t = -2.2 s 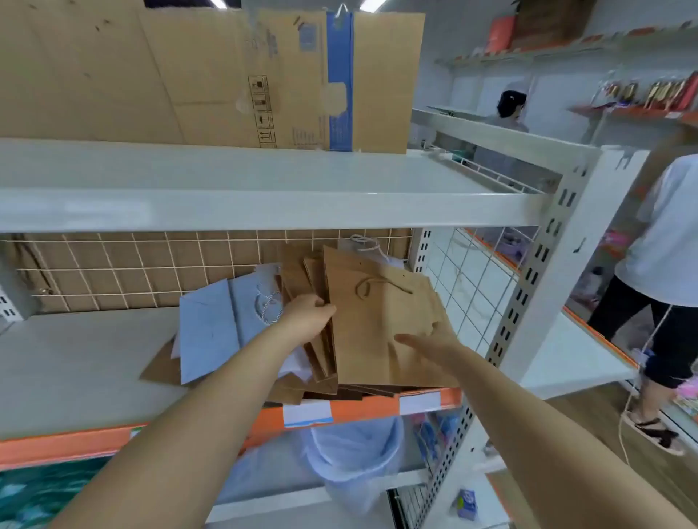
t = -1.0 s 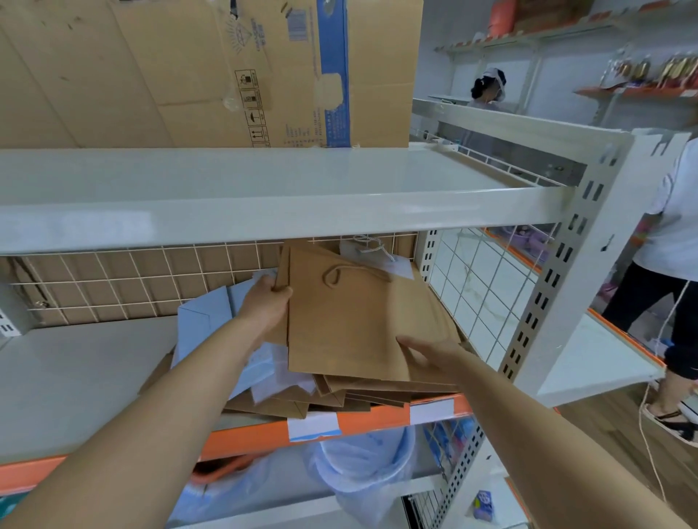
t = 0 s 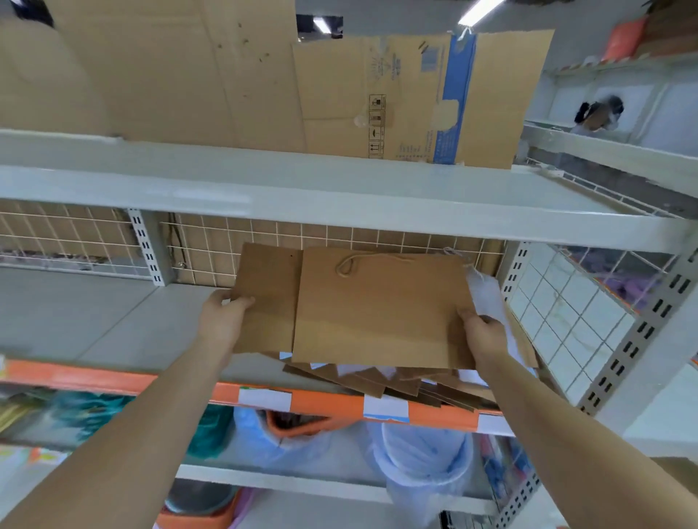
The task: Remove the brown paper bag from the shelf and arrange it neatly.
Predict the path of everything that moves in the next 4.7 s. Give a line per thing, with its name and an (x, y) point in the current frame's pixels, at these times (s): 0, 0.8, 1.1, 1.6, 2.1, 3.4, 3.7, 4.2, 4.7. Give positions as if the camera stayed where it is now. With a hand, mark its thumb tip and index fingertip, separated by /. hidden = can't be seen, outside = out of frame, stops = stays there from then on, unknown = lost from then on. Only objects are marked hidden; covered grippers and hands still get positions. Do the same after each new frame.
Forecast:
brown paper bag with short rope handle: (384, 309) (256, 306) (167, 308) (63, 296) (6, 284) outside outside outside outside
plain brown paper bag: (268, 300) (117, 303) (11, 311) outside outside outside outside outside hidden
left hand: (249, 296)/(242, 290) (57, 296)/(60, 293) outside outside outside outside outside outside outside
right hand: (462, 311)/(459, 323) (342, 317)/(339, 310) (252, 319)/(252, 312) (149, 307)/(146, 302) (84, 285)/(87, 280) outside outside outside outside

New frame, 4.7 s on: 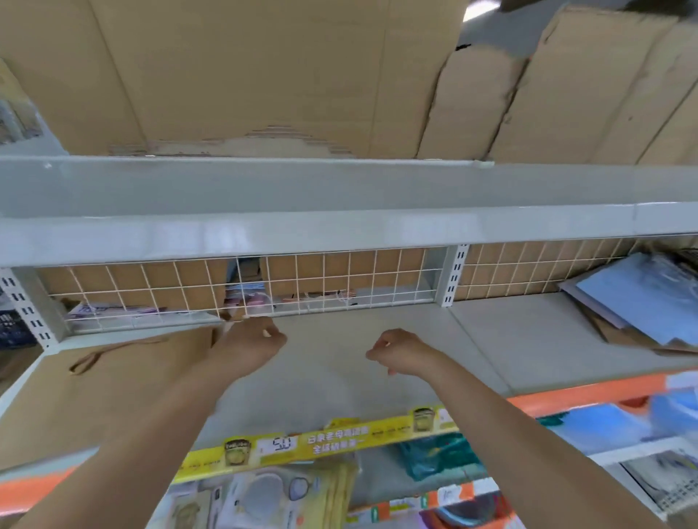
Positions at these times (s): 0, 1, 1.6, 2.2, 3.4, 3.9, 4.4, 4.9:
left hand: (282, 332)/(278, 341) (590, 301)/(576, 307) (671, 279)/(661, 283) outside outside outside outside (674, 287)/(682, 280)
right hand: (366, 352)/(375, 358) (683, 328)/(691, 340) outside outside outside outside outside outside

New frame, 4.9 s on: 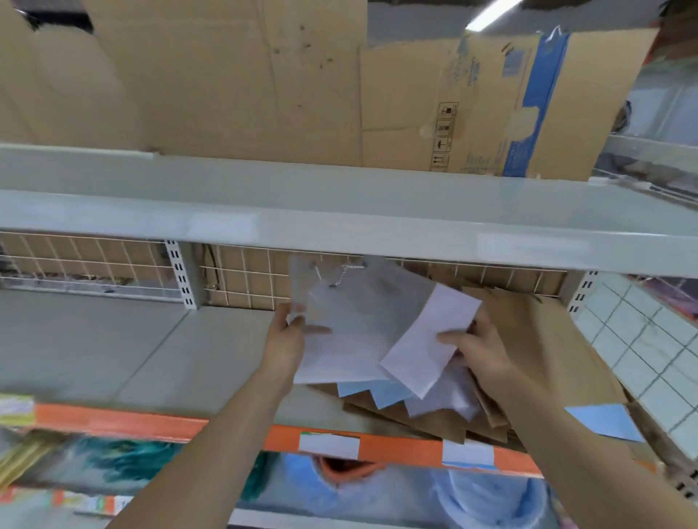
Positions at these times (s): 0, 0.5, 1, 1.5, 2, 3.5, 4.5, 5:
translucent gift bag with folded white base: (398, 322) (235, 346) (144, 341) (114, 323) (34, 323) outside stops
translucent gift bag with white cord: (336, 336) (134, 354) outside outside outside outside stops
left hand: (298, 319)/(307, 311) (110, 338)/(115, 331) outside outside outside (5, 305)/(2, 312) (289, 331)/(281, 339) (393, 306)/(381, 313)
right hand: (438, 333)/(447, 310) (275, 339)/(290, 331) (171, 336)/(170, 320) (133, 314)/(132, 301) (51, 317)/(57, 305) (79, 335)/(85, 341) (379, 385)/(375, 393) (519, 372)/(516, 376)

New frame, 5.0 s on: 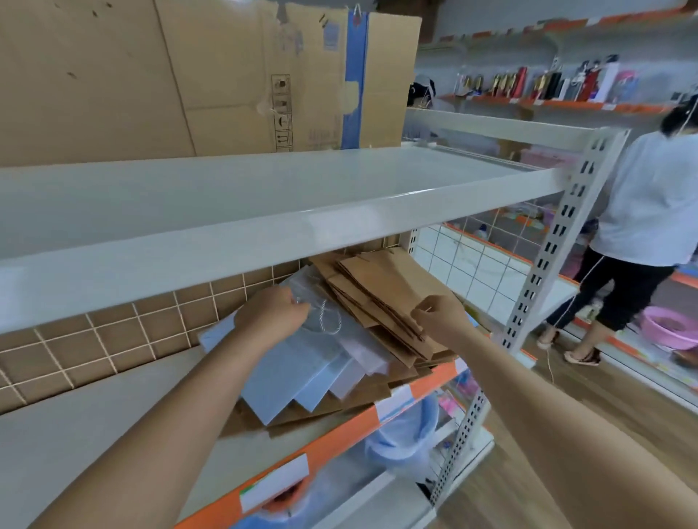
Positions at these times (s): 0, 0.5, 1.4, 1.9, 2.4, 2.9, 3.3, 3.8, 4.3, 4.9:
wide brown paper bag: (398, 286) (395, 295) (343, 289) (344, 317) (333, 322) (249, 335) (29, 476) outside outside outside
light blue paper bag with crown logo: (455, 327) (455, 327) (433, 297) (433, 288) (424, 262) (366, 287) (233, 386) (38, 494) outside outside
left hand: (299, 301)/(290, 314) (377, 286)/(377, 295) (301, 265)/(294, 275) (331, 296)/(303, 306) (298, 316)/(294, 309) (165, 373)/(161, 368) outside unknown
right hand: (417, 312)/(416, 317) (424, 299)/(442, 304) (431, 302)/(438, 300) (431, 296)/(445, 298) (432, 267)/(429, 275) (380, 270)/(382, 276) (277, 354)/(287, 358) (118, 432)/(142, 427) outside outside/(15, 504)

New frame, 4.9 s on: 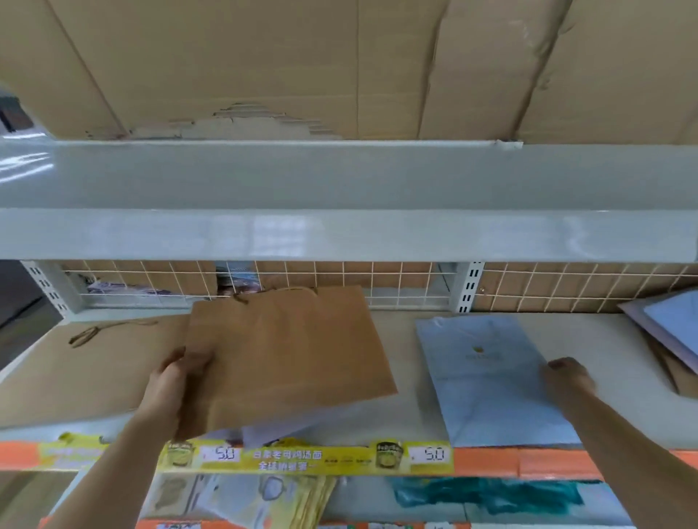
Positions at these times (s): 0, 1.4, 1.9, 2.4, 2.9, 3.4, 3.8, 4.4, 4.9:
wide brown paper bag: (286, 358) (168, 377) (165, 375) (175, 363) (175, 363) hidden hidden hidden hidden
light blue paper bag with crown logo: (491, 378) (458, 371) stops
left hand: (208, 358)/(206, 349) (71, 357)/(46, 358) (114, 382)/(105, 368) (193, 340)/(198, 343) (385, 361)/(378, 367) (581, 374)/(573, 386) (684, 361)/(671, 369) outside outside
right hand: (545, 373)/(546, 375) (344, 366)/(335, 363) (239, 384)/(230, 383) (304, 387)/(294, 386) (490, 395)/(490, 392) outside outside outside outside

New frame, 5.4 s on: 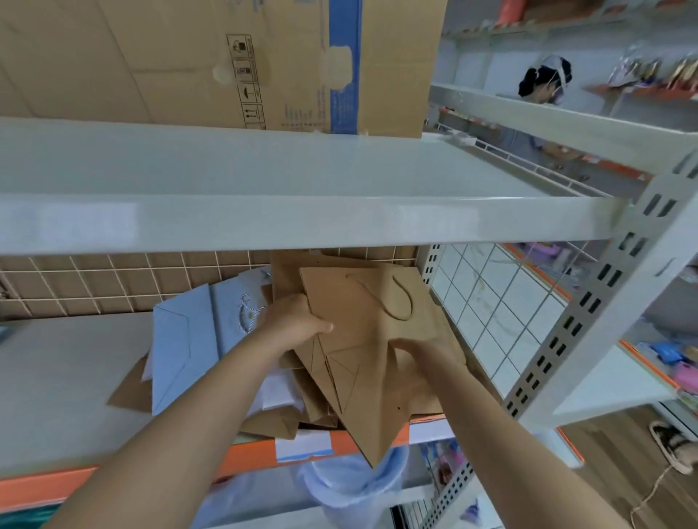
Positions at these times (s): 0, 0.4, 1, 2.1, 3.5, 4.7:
brown paper bag with long rope handle: (371, 344) (356, 313) (347, 322) (254, 339) outside outside
brown paper bag with folded base: (316, 365) (344, 387) (292, 369) (70, 384) outside hidden
left hand: (333, 324)/(316, 314) (271, 279)/(274, 277) (272, 284)/(270, 276) (6, 368)/(15, 346) outside unknown
right hand: (386, 340)/(412, 347) (381, 333)/(432, 337) (394, 319)/(415, 327) (338, 320)/(345, 309) (14, 366)/(42, 351) outside

